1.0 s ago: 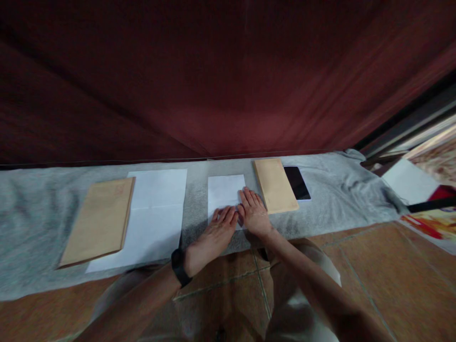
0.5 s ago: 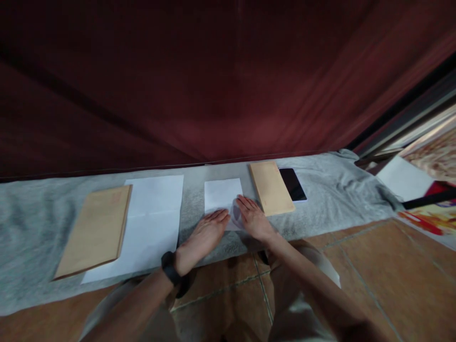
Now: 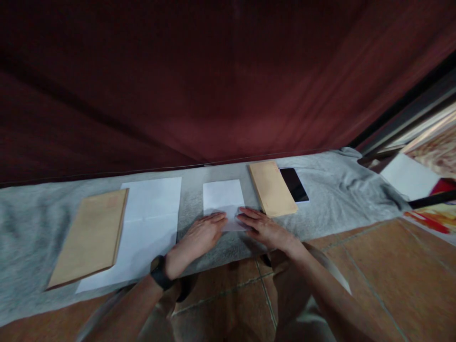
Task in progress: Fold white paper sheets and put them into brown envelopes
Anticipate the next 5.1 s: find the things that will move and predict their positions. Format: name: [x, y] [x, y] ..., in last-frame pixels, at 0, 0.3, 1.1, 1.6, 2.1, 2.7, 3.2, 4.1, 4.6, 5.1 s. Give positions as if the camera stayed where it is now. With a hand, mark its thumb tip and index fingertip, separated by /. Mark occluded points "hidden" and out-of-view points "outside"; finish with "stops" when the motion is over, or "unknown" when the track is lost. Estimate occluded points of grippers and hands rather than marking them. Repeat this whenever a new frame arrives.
left hand: [221, 229]/[230, 223] [220, 221]/[223, 203] [212, 204]/[212, 202] [207, 206]/[207, 203] [232, 211]/[230, 193] [224, 211]/[216, 193] [230, 207]/[231, 191] [239, 200]/[238, 189] [249, 239]/[248, 223] [240, 227]/[237, 210]
right hand: [248, 230]/[236, 219] [246, 211]/[238, 206] [242, 198]/[244, 180] [222, 218]/[219, 204] [226, 220]/[221, 206] [234, 218]/[237, 201] [235, 216]/[240, 200] [246, 211]/[240, 201] [243, 209]/[238, 200] [242, 210]/[238, 200]

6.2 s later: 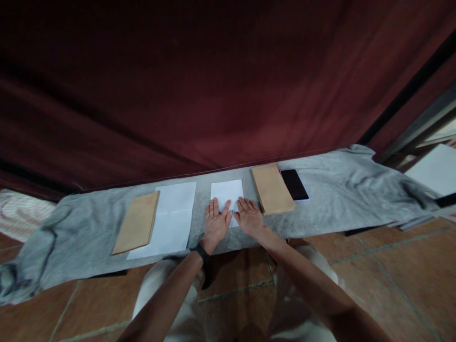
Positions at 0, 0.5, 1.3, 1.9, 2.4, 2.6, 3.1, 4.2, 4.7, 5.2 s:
left hand: [229, 214]/[228, 202] [241, 200]/[243, 192] [239, 191]/[236, 182] [227, 198]/[221, 189] [225, 200]/[217, 191] [222, 201]/[216, 191] [212, 203]/[209, 193] [231, 214]/[228, 200] [231, 216]/[232, 202] [230, 214]/[228, 202]

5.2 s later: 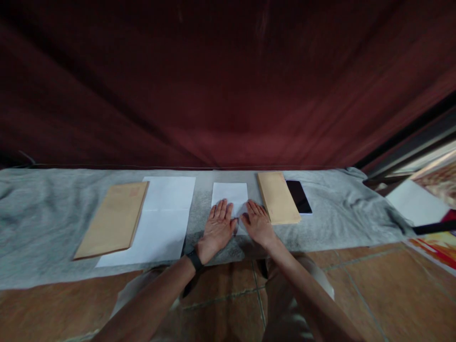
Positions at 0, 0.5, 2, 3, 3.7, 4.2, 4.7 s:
left hand: [234, 220]/[231, 205] [234, 220]/[231, 206] [230, 205]/[228, 192] [225, 209]/[221, 194] [238, 221]/[237, 206] [236, 222]/[231, 206] [216, 200]/[216, 193]
right hand: [243, 216]/[247, 203] [235, 203]/[238, 191] [240, 196]/[242, 186] [239, 206]/[244, 193] [240, 212]/[238, 200] [242, 218]/[242, 206] [248, 204]/[246, 196]

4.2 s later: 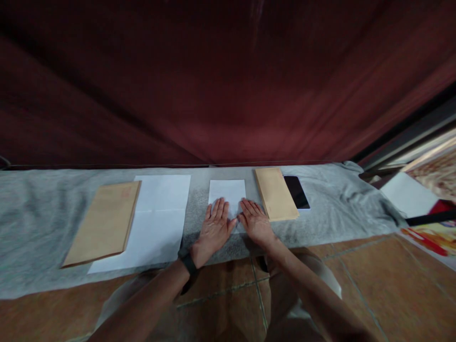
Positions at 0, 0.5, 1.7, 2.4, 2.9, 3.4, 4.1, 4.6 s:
folded white paper sheet: [227, 205] [227, 206] [225, 206] [230, 174] [222, 209] stops
left hand: [234, 220]/[229, 204] [213, 199]/[212, 191] [215, 189]/[212, 191] [205, 177]/[206, 176] [203, 227]/[211, 224] [209, 197]/[212, 190] [209, 190]/[208, 188] [212, 185]/[215, 180]
right hand: [240, 216]/[240, 204] [246, 202]/[244, 193] [243, 190]/[242, 189] [253, 181]/[250, 179] [251, 222]/[238, 218] [243, 232]/[228, 224] stops

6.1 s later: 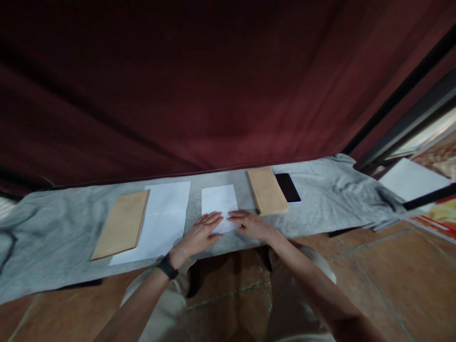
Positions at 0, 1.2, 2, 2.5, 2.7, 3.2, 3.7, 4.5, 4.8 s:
folded white paper sheet: [220, 208] [218, 201] [220, 202] [219, 198] [219, 198] [218, 202] [220, 201] stops
left hand: [219, 236]/[225, 220] [206, 215]/[206, 215] [208, 215]/[210, 213] [208, 203]/[207, 207] [208, 206]/[210, 207] [209, 218]/[208, 222] [208, 204]/[207, 199] [208, 200]/[204, 191] [207, 198]/[202, 189]
right hand: [237, 228]/[226, 223] [234, 210]/[233, 213] [238, 209]/[235, 210] [236, 199]/[236, 203] [237, 206]/[236, 209] [238, 211]/[238, 216] [236, 203]/[237, 207] [235, 199]/[237, 195] [235, 198]/[237, 194]

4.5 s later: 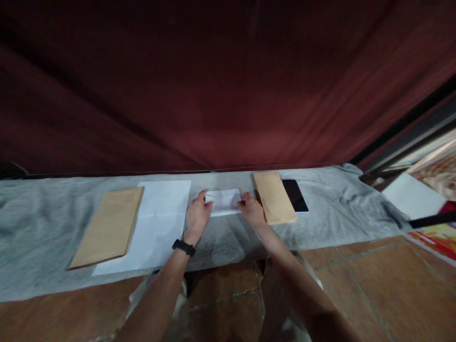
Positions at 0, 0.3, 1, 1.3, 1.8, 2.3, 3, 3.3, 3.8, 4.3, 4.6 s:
left hand: [211, 203]/[207, 192] [210, 201]/[204, 190] [207, 202]/[204, 191] [207, 202]/[204, 191] [207, 202]/[205, 190] [207, 202]/[205, 191] [206, 202]/[205, 193] [227, 204]/[227, 195] [225, 208]/[223, 196] stops
right hand: [241, 203]/[242, 199] [240, 202]/[242, 198] [239, 199]/[242, 195] [239, 198]/[242, 195] [237, 200]/[238, 196] [226, 208]/[230, 195] [227, 209]/[231, 196] [230, 209]/[230, 196] [232, 208]/[232, 196] [241, 206]/[242, 193] [227, 208]/[228, 197]

